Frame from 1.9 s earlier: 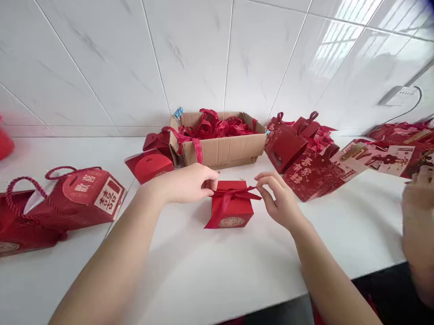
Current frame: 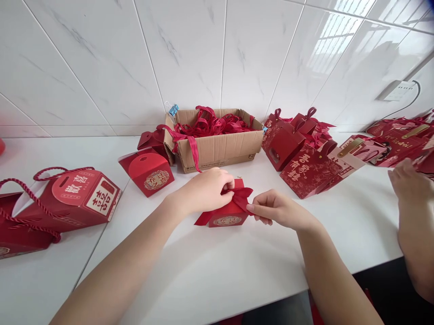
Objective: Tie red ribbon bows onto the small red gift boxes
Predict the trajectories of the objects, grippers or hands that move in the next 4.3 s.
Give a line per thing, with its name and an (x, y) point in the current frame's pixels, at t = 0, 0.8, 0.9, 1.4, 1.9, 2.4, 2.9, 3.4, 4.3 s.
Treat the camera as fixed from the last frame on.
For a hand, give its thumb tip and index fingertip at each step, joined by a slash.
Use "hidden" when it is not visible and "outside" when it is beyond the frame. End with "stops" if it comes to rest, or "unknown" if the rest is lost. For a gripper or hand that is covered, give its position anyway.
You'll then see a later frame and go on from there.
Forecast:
red satin ribbon bow: (237, 196) (236, 196) (230, 193) (225, 191) (225, 194) (227, 195) (228, 193) stops
left hand: (233, 193)/(228, 197) (237, 188)/(234, 187) (229, 178)/(230, 179) (217, 191)/(218, 193) (217, 200)/(201, 203) (199, 227)/(184, 231) (208, 196)/(209, 196) (217, 189)/(216, 193) (213, 188)/(212, 192)
right hand: (246, 207)/(262, 223) (258, 182)/(261, 189) (248, 189)/(245, 183) (231, 194)/(233, 198) (232, 195)/(230, 199) (234, 194)/(232, 199) (247, 196)/(239, 187) (245, 192)/(241, 191) (253, 194)/(234, 194)

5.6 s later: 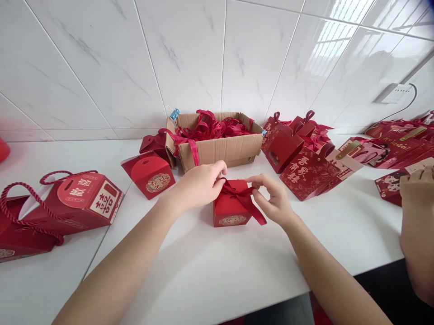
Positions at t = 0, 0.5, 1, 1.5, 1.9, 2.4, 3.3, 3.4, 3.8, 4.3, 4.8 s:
small red gift box with gold emblem: (233, 205) (233, 205) (232, 205) (242, 201) (240, 199) (237, 196) (240, 199) (239, 199) (237, 200) (233, 206) (233, 205)
left hand: (222, 181)/(223, 181) (222, 189)/(222, 187) (215, 203)/(218, 210) (231, 218)/(249, 205) (247, 218)/(246, 206) (246, 210)/(247, 220) (236, 225)/(244, 241) (232, 227)/(240, 241) (241, 233)/(235, 239) (234, 183)/(227, 183) (233, 188)/(231, 187)
right hand: (257, 192)/(246, 185) (229, 184)/(226, 187) (229, 178)/(230, 185) (228, 183)/(231, 184) (230, 186)/(232, 192) (230, 184)/(233, 190) (231, 185)/(234, 188) (231, 184)/(234, 188) (230, 183)/(232, 187) (247, 189)/(250, 191) (249, 186)/(248, 194)

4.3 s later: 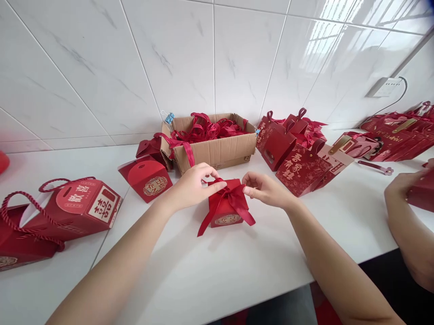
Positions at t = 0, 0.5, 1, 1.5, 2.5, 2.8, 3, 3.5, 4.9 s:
left hand: (226, 182)/(220, 183) (227, 188)/(225, 187) (223, 189)/(219, 196) (220, 187)/(216, 195) (220, 187)/(216, 194) (221, 191)/(221, 190) (221, 191)/(224, 191) (222, 190)/(224, 193) (228, 192)/(227, 191)
right hand: (239, 188)/(243, 190) (242, 185)/(241, 193) (244, 186)/(245, 196) (246, 187)/(248, 197) (248, 184)/(248, 187) (231, 193)/(225, 189) (229, 192)/(224, 194) (230, 199)/(224, 201) (246, 202)/(242, 190)

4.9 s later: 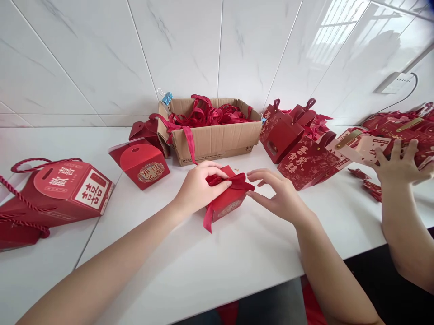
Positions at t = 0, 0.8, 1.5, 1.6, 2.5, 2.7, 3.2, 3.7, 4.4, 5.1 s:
red satin ribbon bow: (233, 184) (230, 181) (231, 183) (231, 183) (230, 183) (231, 184) (225, 184) (222, 186) (228, 186) (233, 188)
left hand: (231, 183)/(229, 181) (229, 179)/(225, 179) (222, 168)/(223, 170) (217, 169)/(219, 170) (219, 172)/(212, 181) (220, 173)/(213, 181) (223, 172)/(217, 180) (219, 169)/(211, 178) (223, 172)/(217, 174) (219, 181)/(219, 171)
right hand: (250, 193)/(246, 181) (253, 199)/(253, 207) (269, 176)/(264, 183) (264, 172)/(259, 181) (249, 179)/(245, 185) (250, 181)/(255, 189) (235, 184)/(230, 184) (231, 189)/(226, 194) (245, 174)/(242, 181) (264, 165)/(254, 171)

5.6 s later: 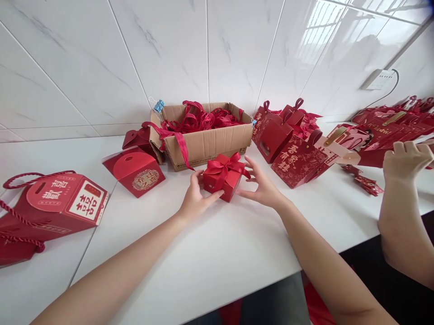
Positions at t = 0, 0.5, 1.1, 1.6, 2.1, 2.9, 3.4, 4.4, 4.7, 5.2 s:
small red gift box with gold emblem: (222, 179) (251, 190) (330, 200) (293, 167) stops
red satin ribbon bow: (226, 167) (257, 177) (339, 187) (308, 160) stops
small red gift box with gold emblem: (136, 172) (136, 172) hidden hidden hidden hidden (116, 168) (198, 186) stops
left hand: (222, 192)/(206, 173) (222, 201)/(215, 175) (222, 202)/(218, 177) (222, 201)/(220, 181) (220, 200)/(219, 182) (221, 203)/(223, 194) (227, 212)/(229, 202) (233, 237)/(239, 240) stops
right hand: (236, 193)/(244, 155) (253, 208)/(284, 169) (327, 211)/(342, 214) (313, 213)/(311, 205) (291, 203)/(295, 186) (250, 216)/(249, 200) (97, 192)/(129, 143) (184, 144)/(178, 158) (188, 137)/(178, 137) unknown

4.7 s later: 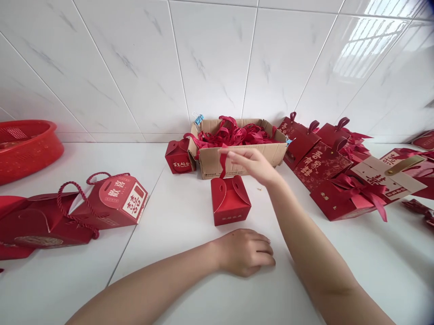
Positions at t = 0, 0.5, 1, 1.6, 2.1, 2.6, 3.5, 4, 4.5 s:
long red satin ribbon: (224, 159) hidden hidden (299, 215) (291, 213) (277, 213) (270, 215) (271, 216) (261, 214)
left hand: (263, 261)/(271, 267) (262, 260)/(273, 266) (262, 259)/(273, 264) (262, 258)/(273, 263) (263, 257)/(274, 263) (263, 258)/(273, 264) (230, 186)/(232, 188) (234, 184)/(236, 187) (225, 168)/(227, 173)

